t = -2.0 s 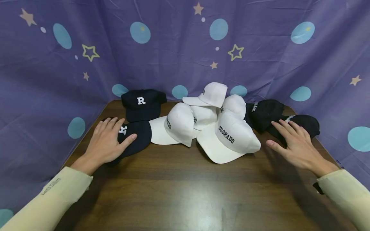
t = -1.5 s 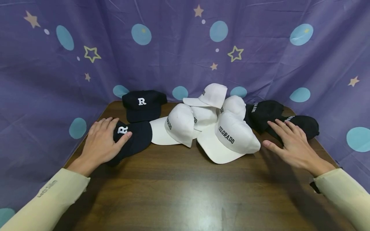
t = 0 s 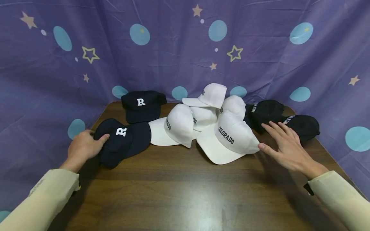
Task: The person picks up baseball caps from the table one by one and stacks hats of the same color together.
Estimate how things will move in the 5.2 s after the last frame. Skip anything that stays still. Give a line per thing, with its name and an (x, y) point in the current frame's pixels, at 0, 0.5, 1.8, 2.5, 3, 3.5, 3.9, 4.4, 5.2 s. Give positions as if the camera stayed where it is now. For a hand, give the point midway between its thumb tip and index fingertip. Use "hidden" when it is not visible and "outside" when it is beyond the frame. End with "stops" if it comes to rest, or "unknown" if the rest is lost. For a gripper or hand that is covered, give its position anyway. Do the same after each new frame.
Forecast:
navy cap with white R: (121, 141) (119, 141) (132, 142) (145, 153) (151, 161) (157, 167) (153, 167) (154, 167) (154, 171)
left hand: (96, 134) (96, 132) (115, 126) (130, 135) (138, 140) (144, 142) (145, 141) (146, 140) (149, 135)

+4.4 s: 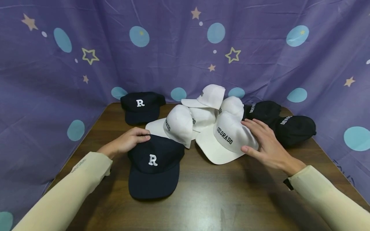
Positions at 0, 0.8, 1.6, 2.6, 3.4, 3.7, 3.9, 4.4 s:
left hand: (146, 140) (148, 136) (149, 133) (168, 133) (173, 135) stops
right hand: (237, 136) (237, 136) (235, 135) (235, 128) (234, 126) (235, 125) (235, 124) (237, 120)

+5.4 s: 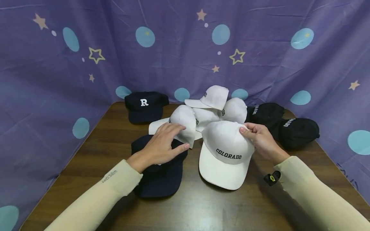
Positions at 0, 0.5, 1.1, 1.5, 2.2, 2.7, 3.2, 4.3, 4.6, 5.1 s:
white COLORADO cap: (227, 154) (223, 159) (222, 161) stops
left hand: (183, 137) (187, 140) (185, 142) (185, 142) (185, 143) (184, 144) (186, 145) (190, 146) (192, 147) (193, 147)
right hand: (233, 129) (228, 133) (225, 133) (225, 135) (225, 134) (229, 128) (241, 125) (270, 115) (272, 117) (273, 114)

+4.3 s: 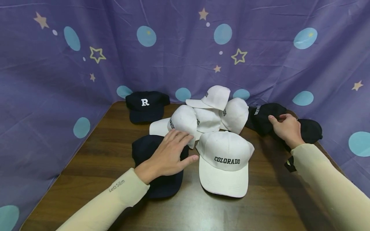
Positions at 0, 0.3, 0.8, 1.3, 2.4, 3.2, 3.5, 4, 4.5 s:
black COLORADO cap: (265, 118) (265, 118) (264, 119) (264, 121) (277, 129) (288, 150) (291, 157) (288, 168) (286, 172)
left hand: (191, 147) (193, 147) (194, 148) (195, 148) (202, 143) (209, 144) unknown
right hand: (272, 115) (274, 117) (275, 114) (271, 113) (287, 115) (302, 128) (302, 131) (298, 143) (295, 141)

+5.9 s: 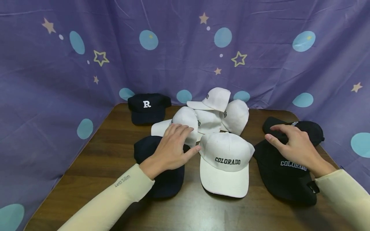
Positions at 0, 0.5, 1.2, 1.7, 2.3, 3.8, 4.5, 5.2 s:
navy cap with white R: (149, 108) (149, 108) (149, 108) (149, 108) (149, 108) (155, 103) (148, 110) (145, 103)
left hand: (192, 138) (183, 134) (167, 121) (159, 116) (151, 108) (150, 101) (140, 108) (137, 96)
right hand: (265, 133) (257, 135) (252, 136) (242, 139) (239, 139) (240, 136) stops

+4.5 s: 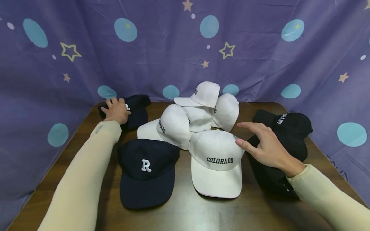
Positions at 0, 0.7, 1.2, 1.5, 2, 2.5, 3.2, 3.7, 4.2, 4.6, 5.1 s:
navy cap with white R: (129, 111) (124, 105) (130, 101) (133, 105) (139, 120) (140, 138) (143, 166) (150, 168) (151, 169) (154, 177) (152, 171)
left hand: (122, 107) (116, 95) (123, 90) (126, 94) (131, 107) (133, 122) (139, 150) (148, 159) (152, 171) (150, 186) (151, 176)
right hand: (233, 133) (233, 133) (233, 135) (232, 136) (231, 137) (231, 137) (230, 138) (229, 138) (228, 140) (228, 141) (226, 142)

